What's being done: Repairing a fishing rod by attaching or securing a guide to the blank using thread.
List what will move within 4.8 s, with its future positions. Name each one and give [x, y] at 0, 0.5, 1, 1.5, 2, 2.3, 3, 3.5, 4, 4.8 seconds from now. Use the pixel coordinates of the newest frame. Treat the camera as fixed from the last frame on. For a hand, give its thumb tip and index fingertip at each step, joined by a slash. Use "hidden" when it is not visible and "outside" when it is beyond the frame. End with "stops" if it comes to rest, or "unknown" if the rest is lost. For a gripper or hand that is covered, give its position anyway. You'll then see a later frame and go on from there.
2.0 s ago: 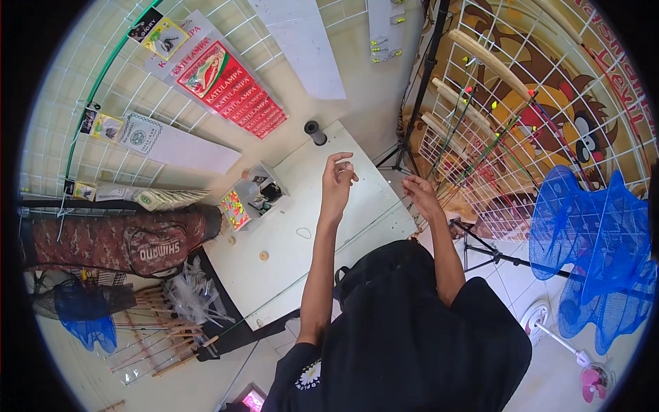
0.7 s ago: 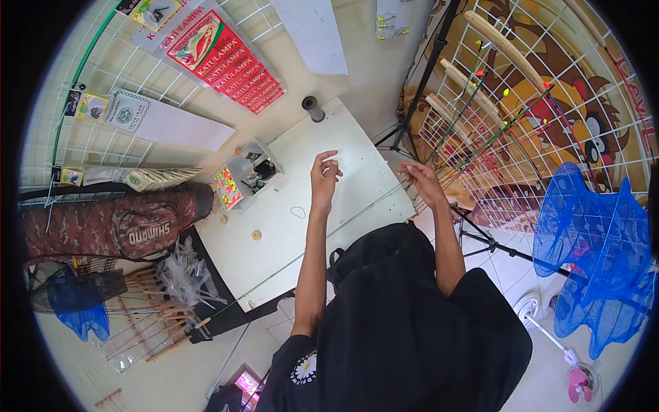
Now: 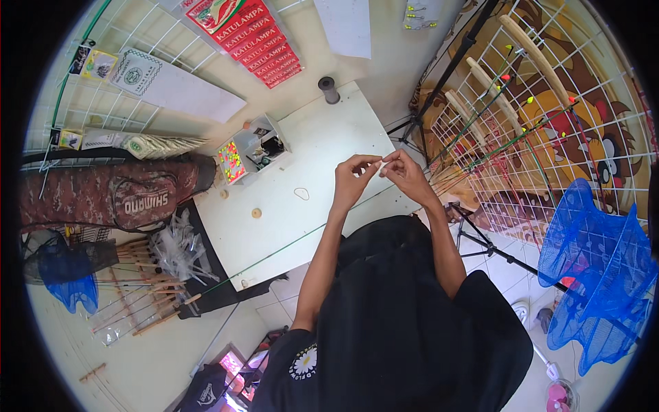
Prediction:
thin fishing line with yellow float: [383, 165] [382, 170] [416, 165] [401, 166] [398, 168] [410, 171] [413, 172] [419, 170] [417, 169] [389, 185]
left hand: [378, 164]/[379, 158] [373, 172]/[369, 169] [378, 197]/[372, 187] [404, 177]/[402, 159] [396, 173]/[396, 162] [379, 193]/[375, 183] [368, 193]/[364, 192] [370, 194]/[367, 194] [353, 196]/[355, 195] [357, 199]/[358, 195]
right hand: [384, 171]/[386, 165] [390, 169]/[392, 168] [418, 161]/[421, 153] [403, 169]/[404, 166] [400, 173]/[403, 171] [410, 170]/[413, 169] [407, 175]/[410, 175] [426, 162]/[427, 164] [426, 162]/[427, 162] [386, 188]/[391, 187]

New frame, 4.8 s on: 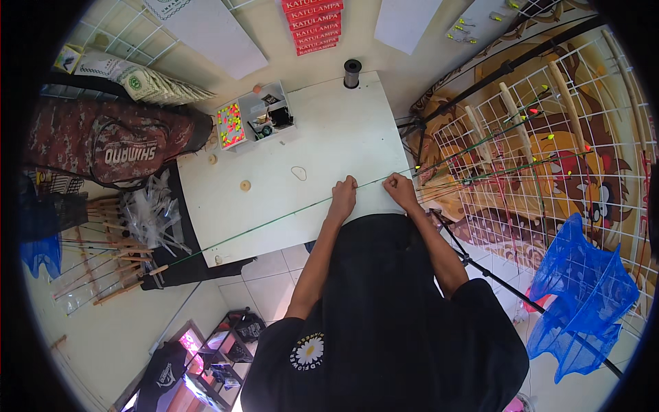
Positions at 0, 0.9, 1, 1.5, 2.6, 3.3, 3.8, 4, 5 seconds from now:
thin fishing line with yellow float: [387, 181] [380, 182] [380, 181] [380, 182] [373, 184] [377, 178] [380, 175] stops
left hand: [352, 189]/[355, 185] [352, 189]/[355, 185] [352, 189]/[355, 186] [348, 184]/[345, 169] [364, 182]/[363, 181] [373, 180]/[375, 174] [382, 187]/[378, 177] [385, 187]/[377, 177] [381, 179]/[378, 175]
right hand: [383, 184]/[387, 184] [378, 182]/[383, 183] [378, 183]/[383, 183] [377, 184]/[381, 183] [376, 185]/[381, 184] [381, 181]/[389, 178] stops

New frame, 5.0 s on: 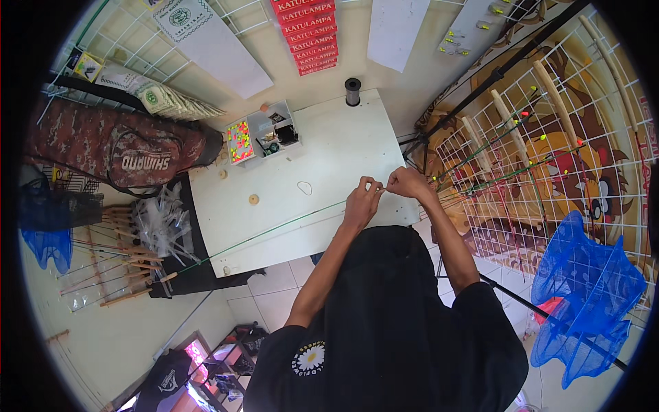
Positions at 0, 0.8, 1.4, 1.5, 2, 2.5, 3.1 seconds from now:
thin fishing line with yellow float: [385, 187] [385, 183] [381, 177] [380, 178] stops
left hand: [382, 192]/[380, 188] [369, 184]/[366, 180] [368, 174]/[364, 174] [367, 173]/[362, 172] [363, 171]/[359, 171] [364, 176]/[360, 178] [364, 179]/[358, 180]

